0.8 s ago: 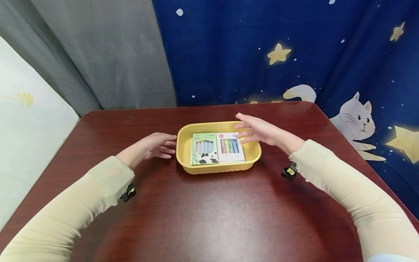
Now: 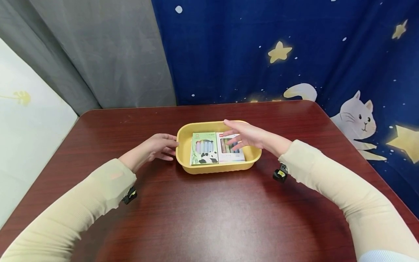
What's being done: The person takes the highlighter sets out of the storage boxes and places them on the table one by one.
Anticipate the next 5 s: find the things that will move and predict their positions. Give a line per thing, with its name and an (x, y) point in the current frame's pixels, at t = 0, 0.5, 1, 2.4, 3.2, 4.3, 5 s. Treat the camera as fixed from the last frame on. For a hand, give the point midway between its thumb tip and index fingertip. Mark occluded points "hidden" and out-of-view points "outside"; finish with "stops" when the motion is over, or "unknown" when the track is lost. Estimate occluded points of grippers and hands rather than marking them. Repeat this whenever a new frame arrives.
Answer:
right hand: (221, 122) (215, 125) (211, 127) (211, 129) (200, 142) (209, 133) (208, 148)

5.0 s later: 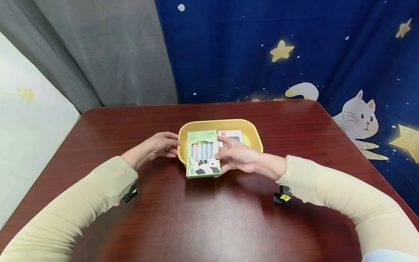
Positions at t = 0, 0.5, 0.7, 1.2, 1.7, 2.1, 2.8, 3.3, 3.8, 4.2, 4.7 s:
green panda highlighter set: (203, 154) (200, 175) (197, 183) (196, 199) (199, 195) (200, 196) (196, 197) stops
right hand: (210, 147) (204, 171) (201, 182) (203, 196) (204, 196) (209, 199) (209, 193) (207, 192) (212, 153) (222, 124) (232, 122)

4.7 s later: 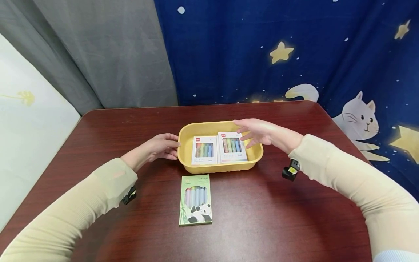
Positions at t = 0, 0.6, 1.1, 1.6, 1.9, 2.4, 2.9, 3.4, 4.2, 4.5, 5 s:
white highlighter set: (232, 146) (232, 147) (223, 148) (214, 150) (208, 150) (204, 151) (200, 149) (199, 148) (197, 146) stops
right hand: (232, 123) (232, 126) (229, 126) (221, 130) (217, 133) (213, 134) (209, 136) (208, 135) (196, 141) (197, 142) (199, 143)

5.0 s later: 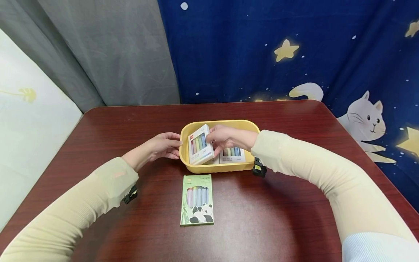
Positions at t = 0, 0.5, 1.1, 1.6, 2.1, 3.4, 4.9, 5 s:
white highlighter set: (200, 144) (206, 140) (214, 140) (224, 154) (233, 182) (228, 195) (224, 197) (224, 197)
right hand: (201, 142) (209, 135) (219, 134) (229, 149) (239, 176) (235, 193) (239, 182) (242, 175)

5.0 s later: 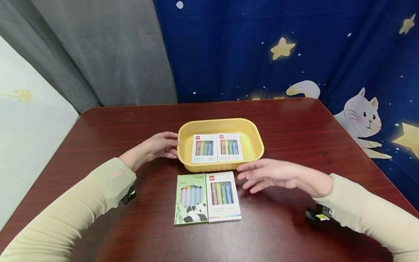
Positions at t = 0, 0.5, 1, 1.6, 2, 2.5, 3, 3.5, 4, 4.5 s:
left hand: (176, 140) (176, 140) (175, 140) (176, 140) (176, 140) (173, 134) (184, 118) (201, 120) (210, 130) (213, 133)
right hand: (239, 174) (247, 134) (253, 116) (251, 127) stops

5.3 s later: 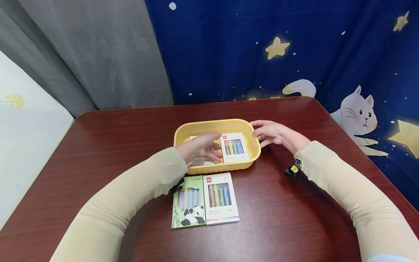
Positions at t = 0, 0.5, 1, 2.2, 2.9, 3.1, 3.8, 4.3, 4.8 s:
white highlighter set: (234, 147) (236, 146) (235, 147) (237, 144) (232, 140) (228, 136) (246, 162) (265, 189) (268, 194)
left hand: (216, 136) (218, 136) (219, 137) (223, 140) (219, 135) (214, 132) (230, 157) (249, 182) (254, 188)

